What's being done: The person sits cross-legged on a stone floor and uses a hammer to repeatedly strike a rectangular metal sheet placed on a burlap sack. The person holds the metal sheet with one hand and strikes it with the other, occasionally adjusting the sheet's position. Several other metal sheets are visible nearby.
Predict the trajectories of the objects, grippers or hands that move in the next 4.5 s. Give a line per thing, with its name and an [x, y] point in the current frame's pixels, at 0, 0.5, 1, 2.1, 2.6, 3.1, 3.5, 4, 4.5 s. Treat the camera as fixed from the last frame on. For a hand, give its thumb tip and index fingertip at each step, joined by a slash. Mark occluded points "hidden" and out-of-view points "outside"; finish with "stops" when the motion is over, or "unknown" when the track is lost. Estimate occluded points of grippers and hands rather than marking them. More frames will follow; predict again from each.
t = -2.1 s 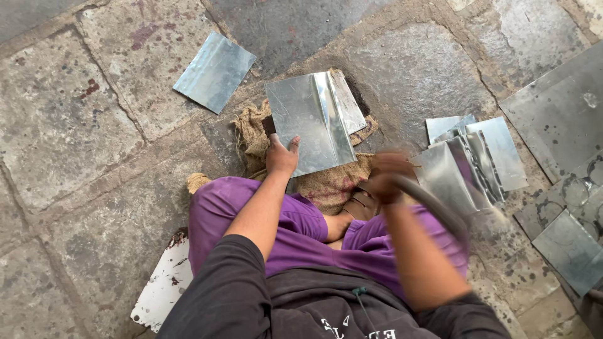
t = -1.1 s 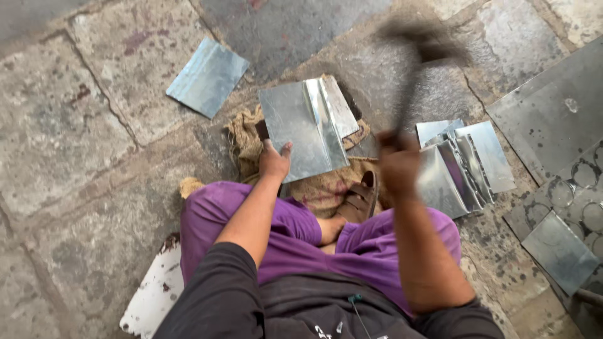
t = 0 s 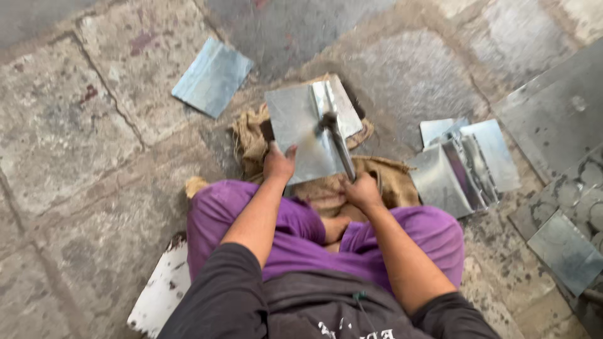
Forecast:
hammer: [338, 143] [546, 247] [551, 56] [341, 138] [538, 249] [565, 101] [354, 115] [512, 237] [550, 55]
left hand: [295, 146]/[273, 144] [295, 146]/[275, 147] [294, 149]/[273, 144] [296, 151]/[270, 131] stops
right hand: [348, 163]/[350, 170] [454, 193]/[434, 161] [457, 130]/[438, 138] [348, 162]/[352, 159] [414, 155]/[408, 150] [497, 135]/[498, 118] [354, 154]/[360, 154] [405, 144]/[405, 134] [466, 105]/[498, 106]

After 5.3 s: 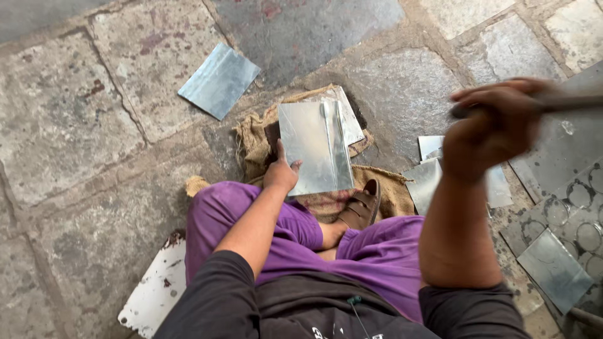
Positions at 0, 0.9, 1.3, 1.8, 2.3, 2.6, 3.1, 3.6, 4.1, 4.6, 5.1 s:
hammer: [570, 103] [569, 114] [340, 130] [526, 187] [460, 43] [441, 177] [535, 111] [396, 65] [352, 119] [366, 122] [427, 138]
right hand: [502, 107]/[475, 101] [489, 141]/[476, 137] [338, 151]/[345, 151] [434, 152]/[417, 141] [441, 99]/[421, 115] [402, 151]/[387, 149] [501, 126]/[458, 126] [400, 106]/[384, 116] [361, 135]/[356, 154] [362, 144]/[362, 147] [396, 156]/[389, 150]

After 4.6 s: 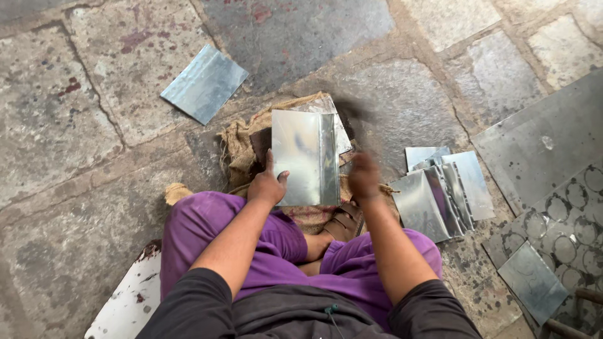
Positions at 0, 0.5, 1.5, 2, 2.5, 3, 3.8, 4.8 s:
hammer: [356, 130] [416, 149] [378, 95] [342, 123] [327, 147] [408, 194] [323, 154] [408, 115]
rectangular metal sheet with a crease: [304, 158] [303, 159] [299, 158] [293, 156] [292, 154] [287, 156] [285, 149] [281, 141]
left hand: [286, 174]/[266, 150] [285, 173]/[265, 149] [280, 172]/[262, 159] [272, 171]/[257, 167] [271, 167]/[255, 163] [264, 168]/[251, 164] [260, 162]/[250, 160] [255, 154]/[247, 154]
right hand: [352, 152]/[351, 155] [384, 166]/[378, 160] [374, 138]/[370, 153] [351, 150]/[350, 154] [335, 168]/[339, 173] [379, 189]/[372, 183] [333, 171]/[333, 182] [400, 168]/[379, 174]

